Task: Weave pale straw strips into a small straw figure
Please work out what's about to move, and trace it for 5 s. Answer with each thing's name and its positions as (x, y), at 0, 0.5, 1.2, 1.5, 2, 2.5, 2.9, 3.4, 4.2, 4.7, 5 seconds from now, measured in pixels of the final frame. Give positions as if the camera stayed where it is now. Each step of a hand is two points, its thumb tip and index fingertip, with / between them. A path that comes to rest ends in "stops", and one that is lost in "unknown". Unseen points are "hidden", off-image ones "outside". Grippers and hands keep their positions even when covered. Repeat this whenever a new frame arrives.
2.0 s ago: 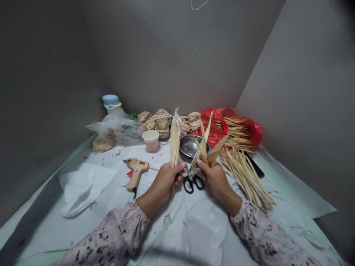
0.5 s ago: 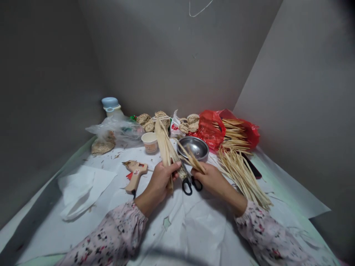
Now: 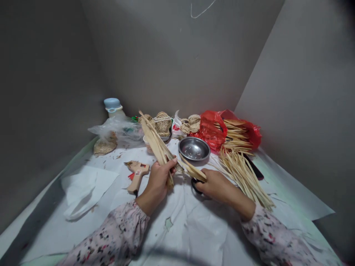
black-handled scissors: (195, 185) (202, 181) (215, 157) (210, 161) (208, 160) (209, 160) (210, 159) (207, 183) (199, 190) stops
bunch of broad pale husks: (157, 145) (148, 146) (162, 132) (161, 132) (168, 133) (168, 134) (167, 134) (157, 131) (168, 142) (182, 149) (176, 152)
bunch of narrow pale straw strips: (193, 170) (200, 166) (217, 156) (212, 158) (211, 155) (212, 155) (214, 154) (198, 167) (211, 150) (206, 159) (209, 156)
left hand: (178, 160)/(175, 160) (174, 154)/(170, 154) (188, 141)/(185, 143) (186, 143)/(183, 147) (189, 146)/(187, 149) (191, 146)/(188, 148) (190, 145)/(186, 147) (180, 141)/(173, 144) (187, 159)/(182, 158) (198, 174)/(193, 173) (190, 164)/(190, 166)
right hand: (200, 185)/(199, 182) (206, 186)/(208, 186) (213, 153)/(205, 159) (207, 157)/(200, 164) (205, 157)/(199, 164) (205, 157)/(200, 163) (205, 157)/(202, 162) (200, 183)/(202, 184) (204, 166)/(210, 169) (195, 166)/(196, 172) (203, 162)/(199, 167)

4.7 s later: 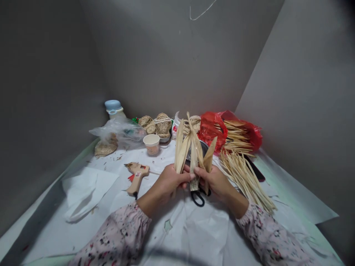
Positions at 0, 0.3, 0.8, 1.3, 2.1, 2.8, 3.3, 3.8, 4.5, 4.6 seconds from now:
bunch of broad pale husks: (181, 151) (175, 154) (172, 155) (176, 160) (178, 159) (179, 161) (185, 152) (191, 129) (201, 130) (201, 130)
bunch of narrow pale straw strips: (206, 161) (208, 158) (197, 157) (205, 157) (199, 159) (197, 160) (206, 148) (209, 128) (220, 129) (221, 129)
left hand: (197, 177)/(192, 176) (189, 166)/(189, 168) (186, 163)/(186, 162) (190, 172)/(193, 164) (191, 175)/(195, 164) (191, 174)/(193, 165) (197, 160)/(195, 152) (198, 140)/(194, 136) (198, 139)/(192, 140) (197, 139)/(192, 141)
right hand: (195, 169)/(195, 174) (202, 165)/(198, 170) (187, 177)/(190, 177) (195, 171)/(197, 174) (189, 179)/(189, 168) (189, 177)/(187, 170) (196, 161)/(198, 166) (202, 142)/(201, 141) (208, 140)/(209, 145) (208, 140)/(209, 144)

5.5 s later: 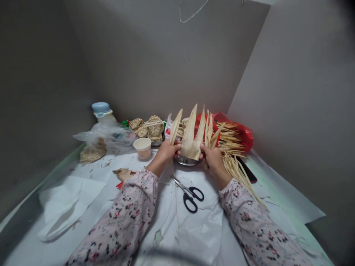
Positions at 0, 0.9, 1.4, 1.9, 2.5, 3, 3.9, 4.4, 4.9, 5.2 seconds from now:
bunch of broad pale husks: (189, 137) (172, 129) (169, 138) (183, 134) (192, 129) (201, 129) (214, 129) (213, 128) (209, 130) (205, 130)
bunch of narrow pale straw strips: (210, 134) (204, 136) (208, 138) (199, 138) (207, 138) (210, 138) (220, 139) (221, 139) (215, 139) (212, 138)
left hand: (184, 145)/(181, 146) (183, 144)/(180, 142) (177, 146)/(183, 141) (190, 142)/(193, 142) (186, 149)/(189, 142) (187, 151)/(189, 148) (195, 147)/(198, 139) (189, 148)/(195, 142) (191, 150)/(196, 146) (195, 152)/(198, 146)
right hand: (201, 144)/(200, 150) (200, 143)/(199, 141) (202, 147)/(199, 146) (189, 150)/(191, 152) (196, 145)/(196, 146) (199, 144)/(197, 147) (206, 143)/(203, 144) (205, 142)/(204, 143) (202, 143)/(203, 144) (200, 144)/(201, 144)

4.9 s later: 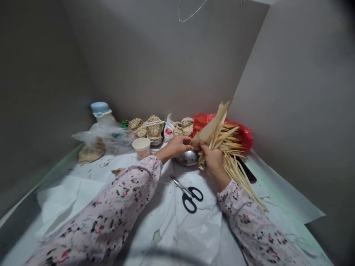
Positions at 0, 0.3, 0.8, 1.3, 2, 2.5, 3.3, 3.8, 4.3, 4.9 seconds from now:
black-handled scissors: (189, 194) (189, 194) (189, 194) (189, 205) (196, 168) (190, 168) (190, 166) (192, 166) (194, 167) (195, 171)
bunch of broad pale husks: (209, 129) (204, 129) (173, 123) (148, 137) (129, 141) (143, 145) (147, 145) (147, 142) (148, 144) (146, 135)
bunch of narrow pale straw strips: (214, 138) (212, 137) (210, 131) (177, 189) (208, 156) (199, 156) (200, 154) (202, 155) (203, 156) (201, 159)
left hand: (190, 150)/(196, 146) (195, 152)/(197, 145) (183, 142)/(182, 141) (167, 136)/(164, 142) (165, 139)/(166, 142) (169, 142)/(171, 145) (173, 144)/(175, 149) (175, 145)/(174, 148) (175, 146)/(174, 147) (167, 140)/(166, 140)
right hand: (201, 142)/(202, 144) (200, 143)/(200, 144) (195, 143)/(198, 142) (192, 205)/(193, 201) (196, 162)/(193, 170) (187, 164)/(187, 176) (186, 164)/(189, 172) (188, 164)/(191, 172) (190, 163)/(192, 172) (188, 168)/(193, 176)

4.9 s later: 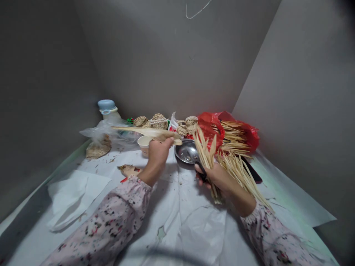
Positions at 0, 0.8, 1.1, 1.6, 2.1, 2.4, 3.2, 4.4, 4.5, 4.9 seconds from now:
black-handled scissors: (200, 169) (196, 222) (186, 222) stops
bunch of broad pale husks: (153, 133) (136, 132) (143, 128) (148, 129) (177, 146) (194, 158) (185, 145) (170, 158) (172, 160) (168, 162)
bunch of narrow pale straw strips: (207, 157) (174, 208) (179, 170) (186, 153) (211, 141) (211, 145) (214, 149) (174, 164) (175, 167) (171, 167)
left hand: (173, 138)/(172, 138) (158, 134)/(155, 135) (165, 130)/(162, 131) (167, 132)/(166, 133) (188, 161)/(193, 155) (200, 175)/(199, 174) (189, 148)/(191, 150) (187, 173)/(185, 170) (189, 177)/(188, 173) (186, 173)/(186, 168)
right hand: (194, 166)/(199, 174) (198, 226)/(197, 222) (182, 192)/(186, 186) (189, 170)/(189, 170) (199, 151)/(200, 150) (199, 153)/(202, 156) (205, 145)/(200, 152) (181, 181)/(185, 187) (185, 177)/(189, 183) (188, 172)/(191, 174)

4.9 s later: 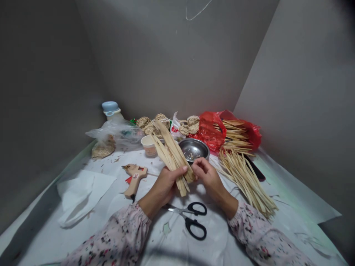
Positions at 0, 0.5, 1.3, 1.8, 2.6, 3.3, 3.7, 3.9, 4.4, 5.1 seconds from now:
bunch of broad pale husks: (172, 157) (176, 156) (180, 159) (182, 160) (183, 160) (184, 160) (182, 163) (179, 164) (178, 157) (183, 158)
bunch of narrow pale straw strips: (175, 163) (174, 160) (175, 165) (173, 165) (174, 165) (174, 164) (172, 160) (170, 160) (168, 161) (175, 165)
left hand: (189, 168)/(189, 164) (189, 168)/(191, 168) (191, 172)/(192, 172) (189, 171)/(191, 172) (190, 169)/(194, 174) (188, 167)/(194, 175) (186, 166)/(186, 166) (183, 165)/(185, 164) (182, 165)/(184, 165) (190, 171)/(195, 177)
right hand: (192, 167)/(194, 170) (190, 168)/(191, 174) (190, 175)/(190, 178) (189, 171)/(193, 180) (190, 171)/(191, 180) (193, 169)/(193, 178) (215, 155)/(215, 164) (227, 150)/(227, 157) (197, 160)/(196, 164) (188, 175)/(189, 179)

